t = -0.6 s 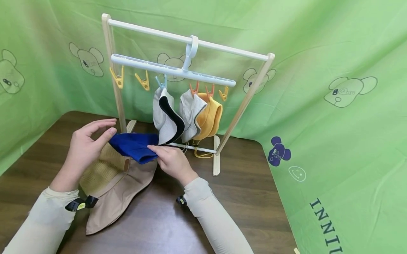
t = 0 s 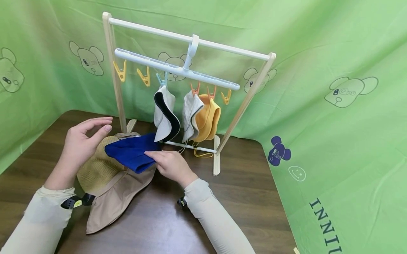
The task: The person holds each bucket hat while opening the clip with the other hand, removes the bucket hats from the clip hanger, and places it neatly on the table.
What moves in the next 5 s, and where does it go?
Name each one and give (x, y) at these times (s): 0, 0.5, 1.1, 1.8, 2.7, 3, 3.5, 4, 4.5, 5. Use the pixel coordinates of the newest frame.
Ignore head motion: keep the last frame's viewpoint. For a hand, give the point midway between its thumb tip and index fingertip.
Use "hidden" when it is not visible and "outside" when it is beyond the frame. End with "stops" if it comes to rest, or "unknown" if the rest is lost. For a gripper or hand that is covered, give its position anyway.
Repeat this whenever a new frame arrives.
blue bucket hat: (132, 152) (133, 155) (133, 160) (133, 167) (133, 174) stops
left hand: (123, 124) (120, 124) (120, 125) (123, 127) (124, 127) (124, 127) (126, 128) (126, 128) (130, 129) (131, 129)
right hand: (162, 157) (160, 160) (159, 166) (158, 174) (159, 181) (160, 182) (161, 185) (162, 186) (164, 185) (166, 178)

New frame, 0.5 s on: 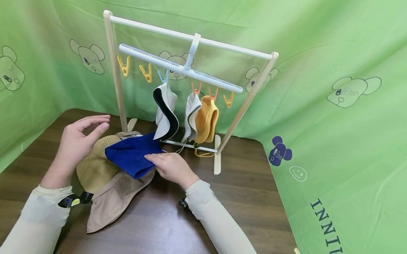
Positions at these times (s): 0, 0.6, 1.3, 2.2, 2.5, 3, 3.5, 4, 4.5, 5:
blue bucket hat: (134, 155) (133, 160) (134, 167) (134, 173) (134, 174) stops
left hand: (120, 123) (121, 124) (123, 126) (125, 126) (125, 126) (126, 127) (127, 127) (130, 128) (132, 128) (140, 130)
right hand: (161, 160) (160, 166) (159, 173) (160, 180) (161, 181) (162, 184) (162, 185) (164, 184) (166, 178) (174, 162)

